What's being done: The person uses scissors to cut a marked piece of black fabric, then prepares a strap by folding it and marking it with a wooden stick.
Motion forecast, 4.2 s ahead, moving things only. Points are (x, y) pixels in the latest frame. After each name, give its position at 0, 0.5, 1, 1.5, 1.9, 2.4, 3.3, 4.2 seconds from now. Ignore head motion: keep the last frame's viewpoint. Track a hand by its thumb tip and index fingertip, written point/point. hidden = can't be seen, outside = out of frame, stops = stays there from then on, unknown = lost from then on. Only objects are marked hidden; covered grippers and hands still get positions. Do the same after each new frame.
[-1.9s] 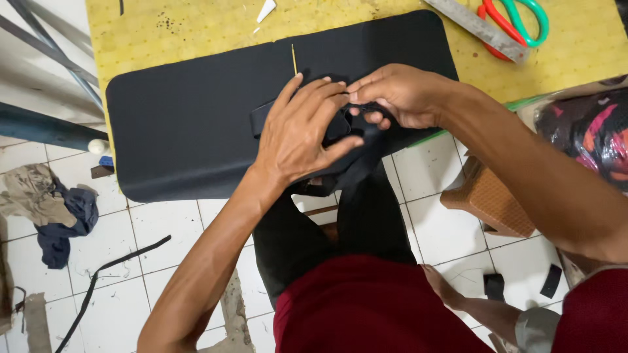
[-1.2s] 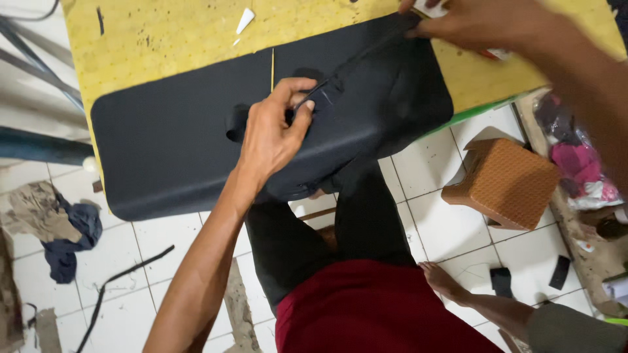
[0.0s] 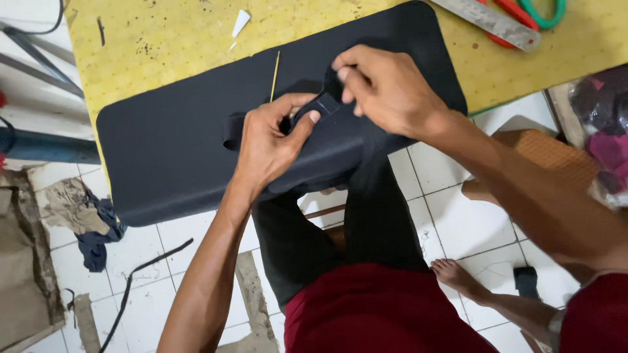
left hand: (315, 114)/(319, 101) (305, 101)/(317, 102) (286, 108)/(327, 81) (310, 96)/(334, 87) (310, 95)/(331, 88) (328, 105)/(330, 92) (324, 107)/(326, 95) (324, 105)/(329, 91)
right hand: (346, 70)/(336, 72) (329, 109)/(337, 103) (338, 102)/(340, 99) (338, 97)/(337, 89) (337, 96)/(336, 89) (340, 96)/(336, 90) (340, 105)/(338, 106) (342, 105)/(340, 111)

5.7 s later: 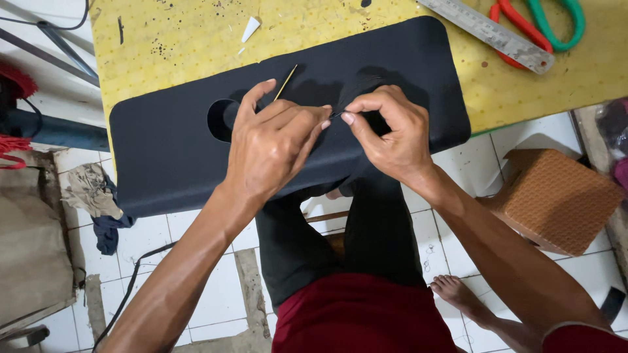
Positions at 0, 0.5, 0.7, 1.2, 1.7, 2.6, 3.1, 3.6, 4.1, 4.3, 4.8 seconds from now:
black fabric strap: (335, 117) (336, 115) (332, 118) (328, 116) (299, 126) (262, 131) (266, 122) (259, 103) (263, 96) (262, 93) (263, 91)
left hand: (327, 122)/(320, 125) (327, 126)/(319, 132) (322, 126)/(315, 132) (324, 119)/(312, 116) (256, 169)/(226, 139) (180, 172)/(166, 167) (166, 147)/(143, 120) (152, 125)/(144, 107) (150, 108)/(143, 95) (151, 102)/(143, 95) (160, 95)/(155, 97)
right hand: (349, 111)/(350, 110) (346, 114)/(349, 99) (346, 109)/(337, 98) (333, 118)/(334, 111) (343, 108)/(344, 104) (349, 104)/(350, 104) (354, 105)/(355, 105) (365, 95)/(369, 87) (372, 94)/(374, 89) (368, 94)/(370, 87) (366, 85)/(366, 80)

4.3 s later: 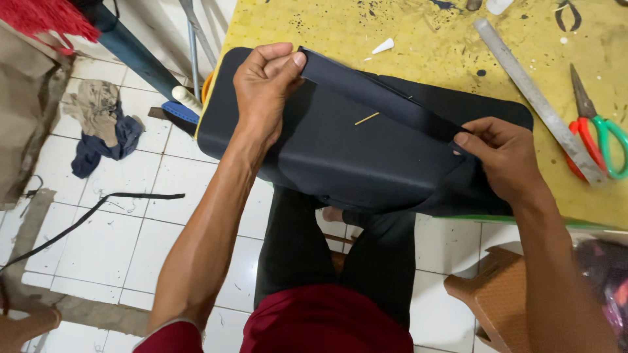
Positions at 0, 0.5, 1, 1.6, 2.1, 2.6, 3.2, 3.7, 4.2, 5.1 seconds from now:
black fabric strap: (383, 96) (381, 96) (389, 97) (387, 118) (377, 117) (374, 120) (355, 118) (352, 121) stops
scissors with red and green handles: (591, 126) (591, 126) (591, 126) (589, 130) (624, 109) (582, 112) (391, 111) (397, 109) (397, 115) (393, 121)
left hand: (301, 57)/(291, 49) (303, 56)/(292, 55) (308, 58)/(293, 60) (317, 73)/(299, 69) (315, 73)/(302, 54) (318, 78)/(302, 45) (316, 82)/(303, 46) (320, 87)/(306, 47) (322, 87)/(310, 49) (325, 87)/(313, 48)
right hand: (457, 139)/(461, 135) (460, 131)/(461, 128) (464, 135)/(465, 130) (595, 143)/(604, 158) (618, 148)/outside (505, 147)/(508, 118) (393, 150)/(416, 107) (402, 143)/(428, 116) (400, 150)/(425, 125) (396, 155)/(412, 130)

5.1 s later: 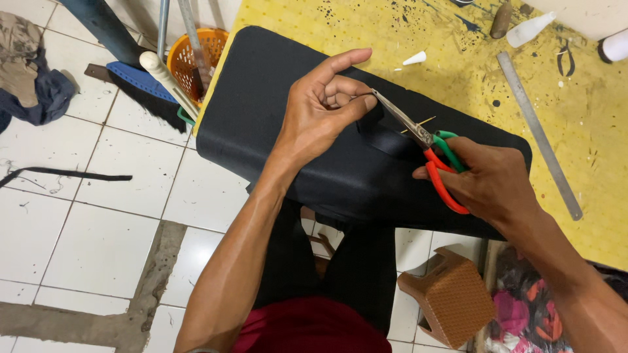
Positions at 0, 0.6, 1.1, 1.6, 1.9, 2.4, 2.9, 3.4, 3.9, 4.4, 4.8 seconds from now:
black fabric strap: (400, 147) (397, 144) (397, 143) (384, 132) (372, 123) (357, 112) (389, 150) (402, 155) (398, 153) stops
scissors with red and green handles: (429, 145) (432, 143) (430, 145) (437, 85) (407, 83) (407, 77) (470, 111) (458, 136) (455, 138) stops
left hand: (373, 100)/(368, 52) (373, 99)/(366, 52) (373, 100)/(366, 53) (369, 94)/(359, 43) (368, 92)/(352, 40) (356, 75)/(338, 42) (380, 98)/(368, 53) (391, 118)/(390, 60) (388, 121)/(390, 64) (390, 122)/(396, 68) (390, 122)/(395, 68)
right hand: (418, 177)/(439, 155) (419, 172)/(456, 163) (419, 174)/(449, 165) (386, 113)/(399, 101) (368, 104)/(389, 97) (362, 90)/(385, 93) (443, 136)/(475, 129) (445, 168)/(479, 142) (443, 168)/(482, 143) (449, 167)/(483, 147) (447, 177)/(479, 149)

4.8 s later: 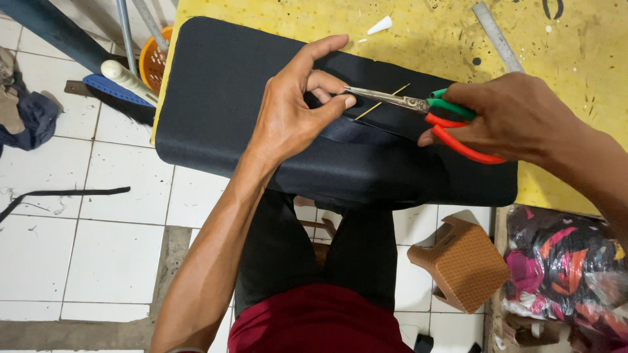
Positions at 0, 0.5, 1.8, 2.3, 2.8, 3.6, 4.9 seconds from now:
black fabric strap: (363, 134) (363, 134) (391, 114) (384, 110) (392, 89) (389, 126) (383, 66)
scissors with red and green handles: (428, 109) (556, 108) (569, 124) stops
left hand: (352, 100)/(347, 40) (328, 68)/(305, 29) (290, 38)/(268, 18) (269, 30)/(255, 17) (298, 45)/(281, 11) (300, 157)/(312, 106) (255, 37)/(245, 33)
right hand: (428, 148)/(460, 114) (529, 118)/(558, 131) (450, 148)/(465, 177) (447, 149)/(443, 165) (482, 142)/(473, 116) (471, 136)/(461, 120) (490, 101)/(489, 99)

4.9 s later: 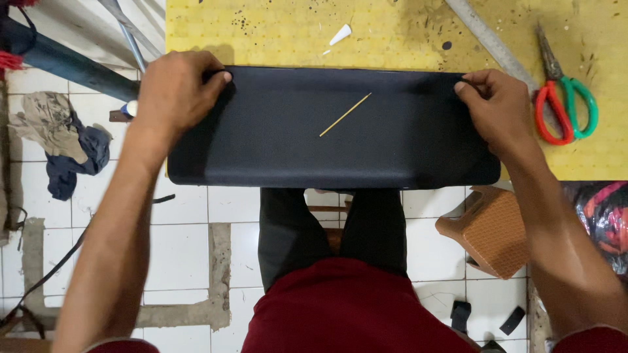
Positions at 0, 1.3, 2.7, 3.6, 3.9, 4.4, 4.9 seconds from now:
black fabric strap: (343, 75) (384, 81) (363, 80) (339, 89) (346, 87) (349, 83) (349, 83)
thin wooden stick: (345, 115) (411, 20) (406, 18) stops
left hand: (225, 77)/(218, 74) (375, 5)/(365, 20) (307, 77)/(312, 82) (295, 86)/(289, 63) (304, 85)/(295, 68) (316, 80)/(305, 72) (320, 81)/(308, 69)
right hand: (458, 85)/(461, 81) (456, 89)/(460, 84) (526, 74)/(512, 74) (461, 91)/(462, 77) (474, 94)/(474, 80) (487, 93)/(484, 80) (491, 92)/(487, 79)

